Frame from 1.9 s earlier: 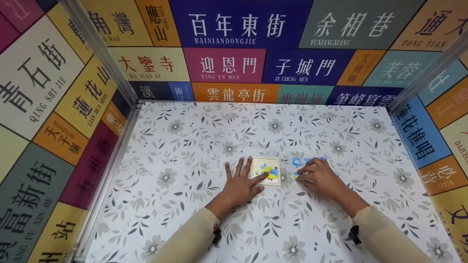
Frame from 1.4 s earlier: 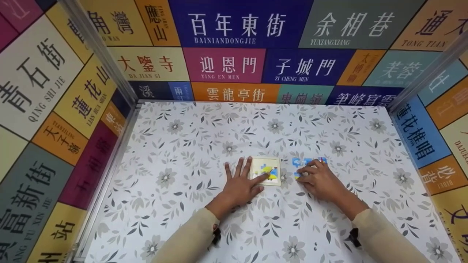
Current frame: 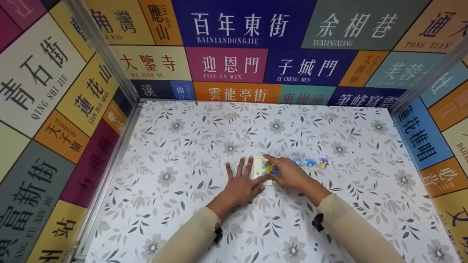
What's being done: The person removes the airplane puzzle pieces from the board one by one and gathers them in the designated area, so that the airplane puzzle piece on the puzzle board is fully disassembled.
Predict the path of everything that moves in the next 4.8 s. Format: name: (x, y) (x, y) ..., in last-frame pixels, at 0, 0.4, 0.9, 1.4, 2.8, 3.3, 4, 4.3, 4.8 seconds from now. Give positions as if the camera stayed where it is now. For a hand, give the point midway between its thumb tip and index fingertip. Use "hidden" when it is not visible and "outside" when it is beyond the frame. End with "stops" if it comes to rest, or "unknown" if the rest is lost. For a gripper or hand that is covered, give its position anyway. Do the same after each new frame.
yellow airplane body puzzle piece: (268, 169) (268, 169) (268, 169) (267, 169) (268, 169) (268, 168) (289, 168) (305, 173) (312, 175)
right hand: (270, 162) (268, 163) (269, 164) (271, 163) (268, 167) (267, 166) (289, 166) (305, 170) (315, 180)

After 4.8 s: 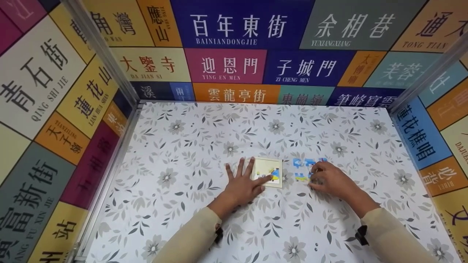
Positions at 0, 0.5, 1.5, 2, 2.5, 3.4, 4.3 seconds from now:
right hand: (314, 180) (315, 178) (301, 172) (281, 167) (276, 168) (277, 171) (276, 166)

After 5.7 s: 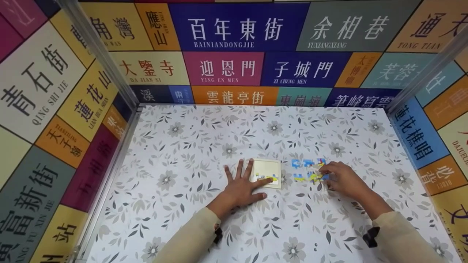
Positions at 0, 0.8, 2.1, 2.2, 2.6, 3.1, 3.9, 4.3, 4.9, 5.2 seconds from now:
right hand: (325, 175) (329, 176) (326, 178) (326, 178) (326, 178) (328, 179) (291, 174) (278, 174) stops

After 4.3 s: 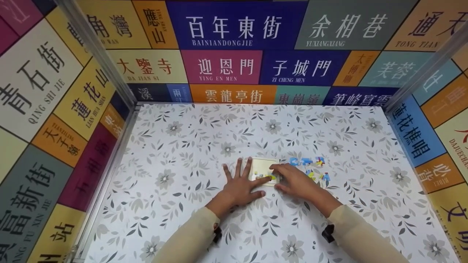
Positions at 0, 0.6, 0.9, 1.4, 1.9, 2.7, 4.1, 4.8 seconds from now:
white corner puzzle piece with red mark: (256, 176) (256, 176) (256, 176) (256, 176) (256, 176) (258, 176) (257, 176) (278, 184)
right hand: (277, 173) (276, 174) (276, 174) (274, 174) (262, 168) (258, 170) (257, 172) (284, 182)

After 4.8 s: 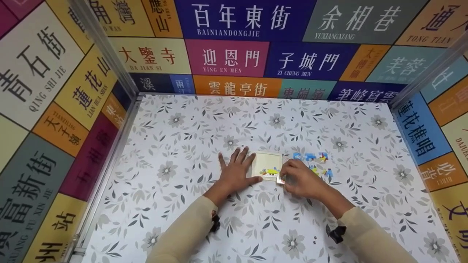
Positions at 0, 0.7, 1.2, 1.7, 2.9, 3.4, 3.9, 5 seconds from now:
white corner puzzle piece with red mark: (282, 179) (300, 192) (300, 191) (301, 190) hidden hidden hidden hidden
right hand: (287, 177) (306, 192) (307, 191) (306, 193) (280, 169) (271, 167) (271, 169) (270, 171)

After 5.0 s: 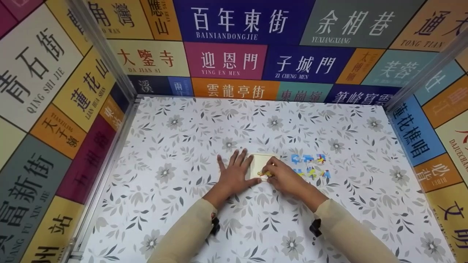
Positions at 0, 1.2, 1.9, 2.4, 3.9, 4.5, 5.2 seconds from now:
yellow and white puzzle piece: (264, 175) (265, 175) (283, 183) (304, 190) (313, 193) hidden hidden
right hand: (269, 172) (269, 172) (287, 179) (307, 187) (321, 192) (305, 183) (277, 169)

